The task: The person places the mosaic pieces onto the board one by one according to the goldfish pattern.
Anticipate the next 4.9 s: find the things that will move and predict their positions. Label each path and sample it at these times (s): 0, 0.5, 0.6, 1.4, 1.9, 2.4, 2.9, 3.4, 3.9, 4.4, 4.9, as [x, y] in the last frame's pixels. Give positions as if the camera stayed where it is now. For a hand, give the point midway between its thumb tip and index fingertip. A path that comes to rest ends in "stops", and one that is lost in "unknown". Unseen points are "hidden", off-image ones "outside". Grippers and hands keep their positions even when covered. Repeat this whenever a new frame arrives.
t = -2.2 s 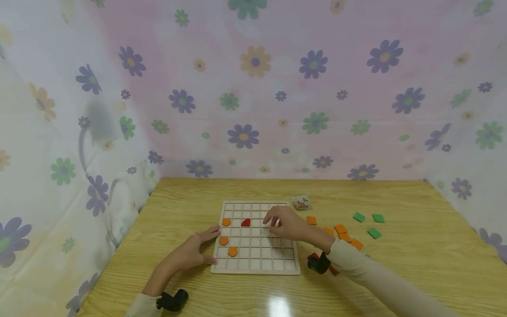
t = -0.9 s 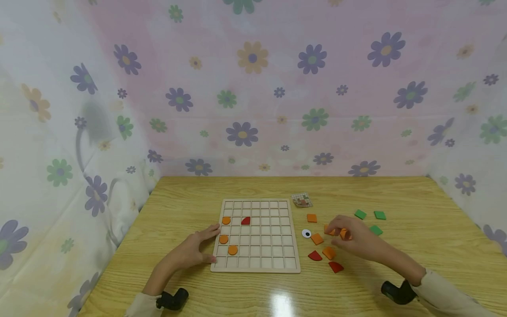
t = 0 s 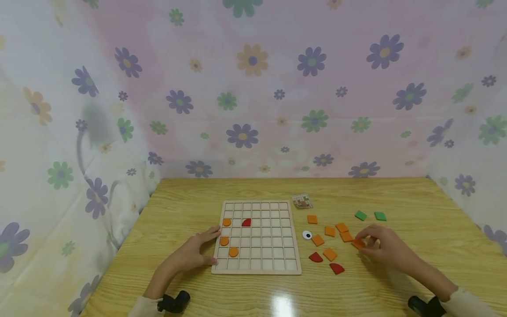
orange square tile: [358, 244] [357, 245] [357, 245] [357, 243] [339, 240] [312, 238] [288, 236] [272, 236] [257, 235] [248, 234] [246, 233]
right hand: [362, 247] [361, 249] [361, 249] [362, 245] [345, 243] [317, 241] [293, 239] [277, 239] [262, 238] [253, 236] [249, 234]

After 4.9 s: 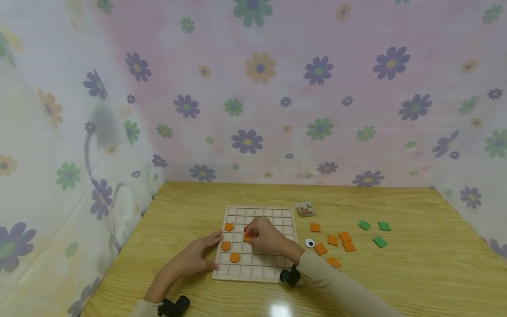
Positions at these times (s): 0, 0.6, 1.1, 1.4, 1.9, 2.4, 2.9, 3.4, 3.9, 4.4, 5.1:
white round eye piece: [310, 243] [310, 243] [310, 243] [310, 243] [310, 243] [310, 243] [310, 243] [308, 245] [307, 247] [306, 247] [295, 245]
right hand: [251, 239] [252, 241] [261, 246] [273, 249] [295, 244] [312, 246] [315, 247] [311, 248] [311, 250] [310, 250] [297, 248]

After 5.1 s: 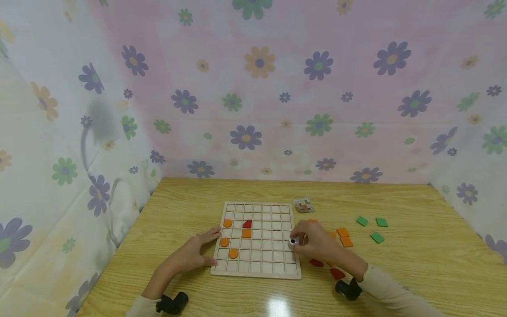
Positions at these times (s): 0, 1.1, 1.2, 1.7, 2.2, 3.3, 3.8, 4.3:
white round eye piece: [293, 241] [263, 244] [261, 242] [253, 243] [248, 242] stops
right hand: [296, 245] [267, 247] [265, 246] [256, 246] [250, 245] [250, 244] [257, 246] [281, 247]

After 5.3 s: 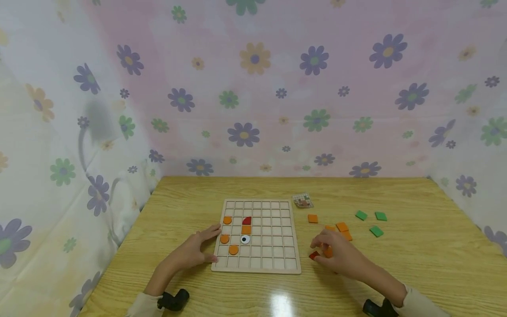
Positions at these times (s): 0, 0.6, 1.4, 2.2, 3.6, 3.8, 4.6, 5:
red quarter-circle tile: hidden [337, 267] [335, 269] [332, 267] [290, 257] [281, 256] [258, 250] [251, 250]
right hand: [317, 256] [337, 271] [340, 272] [336, 271] [294, 263] [285, 261] [262, 255] [255, 254]

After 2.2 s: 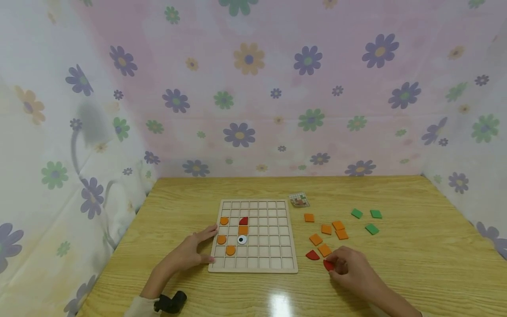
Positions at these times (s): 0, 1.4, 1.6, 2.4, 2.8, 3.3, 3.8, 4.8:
red quarter-circle tile: [329, 265] [287, 256] [278, 256] [255, 250] [248, 250] [241, 250] stops
right hand: [332, 269] [291, 262] [282, 261] [259, 254] [252, 254] [246, 254] [245, 253] [280, 253]

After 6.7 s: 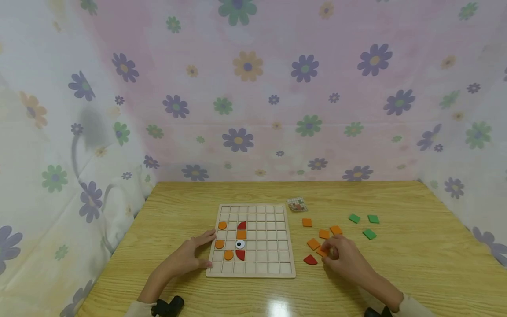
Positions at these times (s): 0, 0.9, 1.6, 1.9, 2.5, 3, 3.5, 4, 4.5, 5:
orange square tile: [322, 253] [318, 254] [303, 254] [295, 254] [276, 257] [263, 258] [251, 258] stops
right hand: [327, 257] [324, 258] [308, 257] [299, 258] [282, 260] [267, 261] [257, 259] [256, 258] [260, 258] [276, 255]

